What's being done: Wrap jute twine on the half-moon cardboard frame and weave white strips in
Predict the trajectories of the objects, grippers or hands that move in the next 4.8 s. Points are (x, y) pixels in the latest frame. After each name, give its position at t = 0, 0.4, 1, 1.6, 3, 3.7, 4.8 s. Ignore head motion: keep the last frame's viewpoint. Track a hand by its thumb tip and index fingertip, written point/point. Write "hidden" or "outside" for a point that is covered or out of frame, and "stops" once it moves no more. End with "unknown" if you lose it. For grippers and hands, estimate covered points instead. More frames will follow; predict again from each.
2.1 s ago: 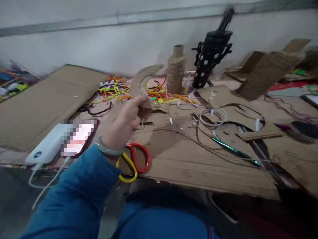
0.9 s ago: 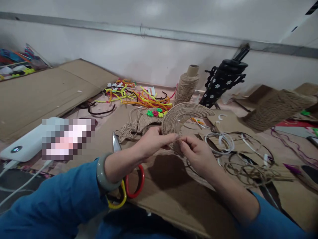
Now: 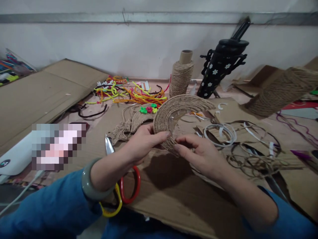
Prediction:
twine-covered crescent cardboard frame: (173, 104) (179, 104) (178, 105) (177, 109) (176, 137) (174, 136) (170, 135)
left hand: (173, 134)/(171, 134) (179, 141)/(176, 140) (181, 141)/(177, 146) (181, 140)/(178, 141) (175, 143)/(173, 139) (175, 144)/(174, 134) (170, 139)/(170, 130)
right hand: (175, 145)/(173, 149) (176, 145)/(174, 150) (176, 146)/(175, 153) (175, 146)/(171, 150) (188, 141)/(181, 129) (188, 142)/(179, 131) (187, 144)/(178, 127)

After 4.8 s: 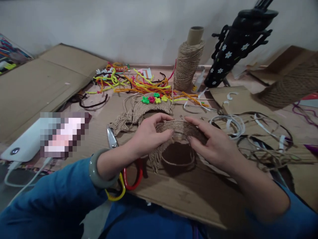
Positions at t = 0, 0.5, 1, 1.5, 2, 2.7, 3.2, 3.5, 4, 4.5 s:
twine-covered crescent cardboard frame: (173, 127) (170, 121) (165, 137) (163, 137) (162, 139) (164, 134) stops
left hand: (173, 131)/(173, 122) (172, 125)/(169, 115) (176, 139)/(178, 123) (175, 137)/(176, 126) (178, 138)/(178, 128) (179, 135)/(175, 126) (183, 138)/(176, 130) (185, 137)/(176, 129) (184, 138)/(175, 128) (183, 139)/(179, 130)
right hand: (190, 137)/(181, 119) (192, 135)/(186, 114) (188, 142)/(176, 125) (187, 138)/(178, 127) (187, 138)/(178, 126) (187, 137)/(182, 124) (184, 140)/(178, 128) (183, 141)/(178, 125) (184, 141)/(180, 122) (185, 140)/(180, 126)

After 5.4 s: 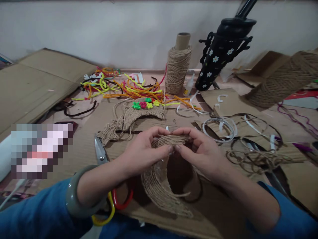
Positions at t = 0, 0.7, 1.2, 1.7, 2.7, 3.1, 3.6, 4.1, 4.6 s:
twine-covered crescent cardboard frame: (156, 145) (158, 139) (159, 139) (165, 133) (165, 130) (165, 141) (169, 133) (175, 129) (176, 130)
left hand: (174, 147)/(171, 136) (171, 145)/(172, 138) (171, 145)/(173, 138) (173, 143)/(175, 136) (174, 139)/(172, 135) (175, 151)/(176, 149) (171, 146)/(176, 141) (172, 148)/(175, 144) (171, 147)/(173, 141)
right hand: (175, 148)/(172, 135) (182, 139)/(178, 129) (180, 141)/(177, 125) (185, 133)/(183, 121) (186, 133)/(182, 120) (183, 141)/(176, 130) (186, 134)/(184, 122) (186, 132)/(185, 121) (188, 132)/(186, 122)

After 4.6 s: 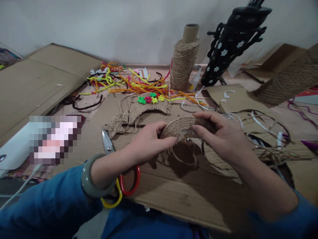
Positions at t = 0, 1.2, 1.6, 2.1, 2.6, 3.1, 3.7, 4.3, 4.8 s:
twine-covered crescent cardboard frame: (181, 124) (177, 130) (177, 130) (180, 127) (180, 124) (179, 122) (181, 114) (181, 106) (180, 97)
left hand: (176, 140)/(177, 134) (178, 140)/(181, 133) (180, 140)/(181, 134) (177, 137)/(182, 133) (176, 135)/(181, 131) (176, 133)/(178, 129) (175, 130)/(175, 130) (174, 136)/(172, 134) (175, 128)/(173, 126)
right hand: (193, 125)/(191, 116) (188, 133)/(185, 122) (188, 134)/(185, 124) (188, 131)/(188, 117) (194, 125)/(191, 115) (194, 126)/(190, 114) (199, 121)/(197, 108) (206, 117)/(208, 101) (182, 138)/(175, 131)

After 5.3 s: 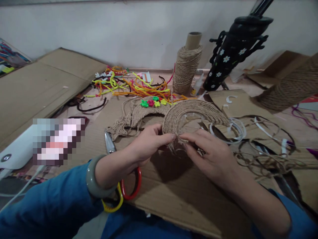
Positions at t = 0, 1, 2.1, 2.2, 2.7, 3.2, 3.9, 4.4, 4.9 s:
twine-covered crescent cardboard frame: (186, 108) (187, 115) (191, 119) stops
left hand: (180, 137)/(176, 136) (183, 139)/(177, 141) (181, 144)/(178, 147) (185, 144)/(179, 147) (186, 139)/(181, 145) (191, 149)/(183, 149) (180, 151)/(178, 152) (190, 153)/(183, 152) (190, 152)/(182, 151)
right hand: (186, 143)/(178, 139) (187, 144)/(182, 141) (188, 141)/(185, 139) (188, 141)/(184, 139) (189, 143)/(186, 142) (189, 145)/(185, 142) (191, 146)/(187, 144) (189, 143)/(186, 146) (188, 142)/(187, 143)

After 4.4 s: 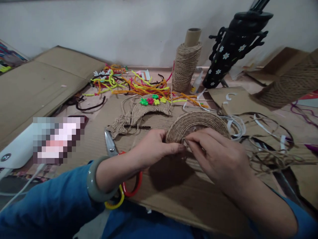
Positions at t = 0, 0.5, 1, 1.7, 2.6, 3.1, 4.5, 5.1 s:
twine-covered crescent cardboard frame: (191, 119) (191, 119) (189, 122) (187, 120) (182, 119) (181, 125) (179, 115) (179, 115)
left hand: (190, 150)/(182, 149) (190, 149)/(182, 148) (187, 153)/(180, 149) (179, 146)/(177, 149) (177, 146)/(177, 152) (180, 150)/(180, 155) (178, 139)/(177, 131) (178, 139)/(179, 130)
right hand: (189, 140)/(186, 143) (188, 139)/(186, 140) (187, 139)/(186, 143) (186, 138)/(182, 137) (187, 131)/(186, 132) (189, 130)/(188, 113) (196, 133)/(196, 128) (193, 131)/(188, 129)

